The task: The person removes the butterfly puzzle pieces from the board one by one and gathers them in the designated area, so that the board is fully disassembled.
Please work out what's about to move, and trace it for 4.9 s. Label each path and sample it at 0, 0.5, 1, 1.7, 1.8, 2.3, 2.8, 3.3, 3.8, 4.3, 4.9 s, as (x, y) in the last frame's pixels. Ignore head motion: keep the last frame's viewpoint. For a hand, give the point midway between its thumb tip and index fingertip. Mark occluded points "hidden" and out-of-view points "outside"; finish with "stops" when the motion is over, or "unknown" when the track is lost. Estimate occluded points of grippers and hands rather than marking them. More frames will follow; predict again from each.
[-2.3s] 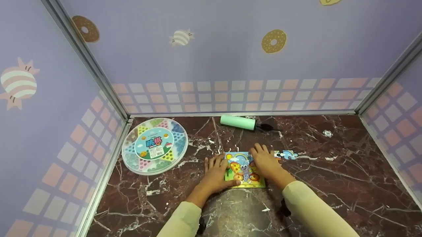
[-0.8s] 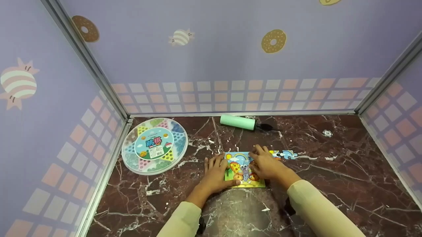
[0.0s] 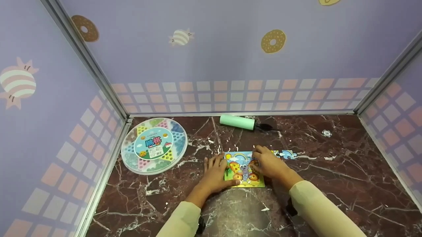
puzzle piece with sky, cloud and orange wing tip: (254, 158) (255, 158) (263, 158) (279, 158) (281, 158) (295, 157) (303, 156) stops
right hand: (248, 161) (249, 161) (257, 158) (274, 158) (276, 157) (288, 156) (298, 155) stops

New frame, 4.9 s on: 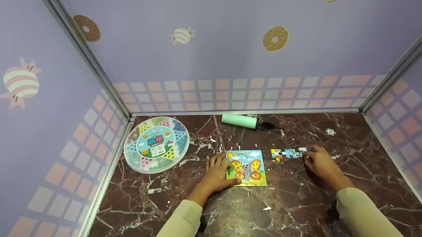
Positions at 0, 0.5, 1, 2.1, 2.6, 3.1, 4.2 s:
right hand: (301, 154) (301, 154) (300, 154) (301, 153) (300, 153) (287, 149) (241, 162)

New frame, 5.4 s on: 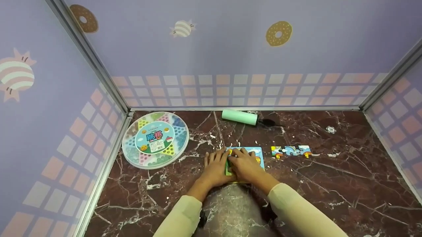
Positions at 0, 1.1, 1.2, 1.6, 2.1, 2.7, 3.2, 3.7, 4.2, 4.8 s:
right hand: (226, 162) (227, 157) (226, 156) (227, 157) (226, 159) (229, 160) (229, 163) (231, 166) (232, 167) (234, 162)

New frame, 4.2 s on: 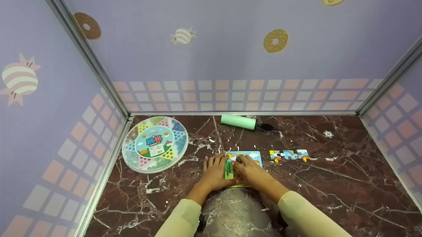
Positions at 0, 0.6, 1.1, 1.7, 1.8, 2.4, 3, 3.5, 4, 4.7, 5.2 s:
puzzle piece with green plants and yellow wing: (231, 168) (232, 167) (238, 166) (245, 165) (247, 165) (256, 164) (264, 164) (270, 164) (274, 166) stops
right hand: (231, 170) (233, 166) (237, 166) (245, 164) (245, 164) (253, 163) (261, 162) (268, 163) (272, 165) stops

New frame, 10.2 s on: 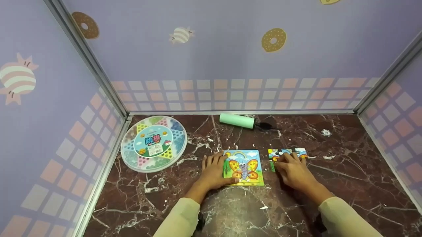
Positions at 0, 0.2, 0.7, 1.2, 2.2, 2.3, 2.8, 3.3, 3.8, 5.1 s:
right hand: (273, 164) (273, 165) (259, 163) (242, 166) (235, 164) stops

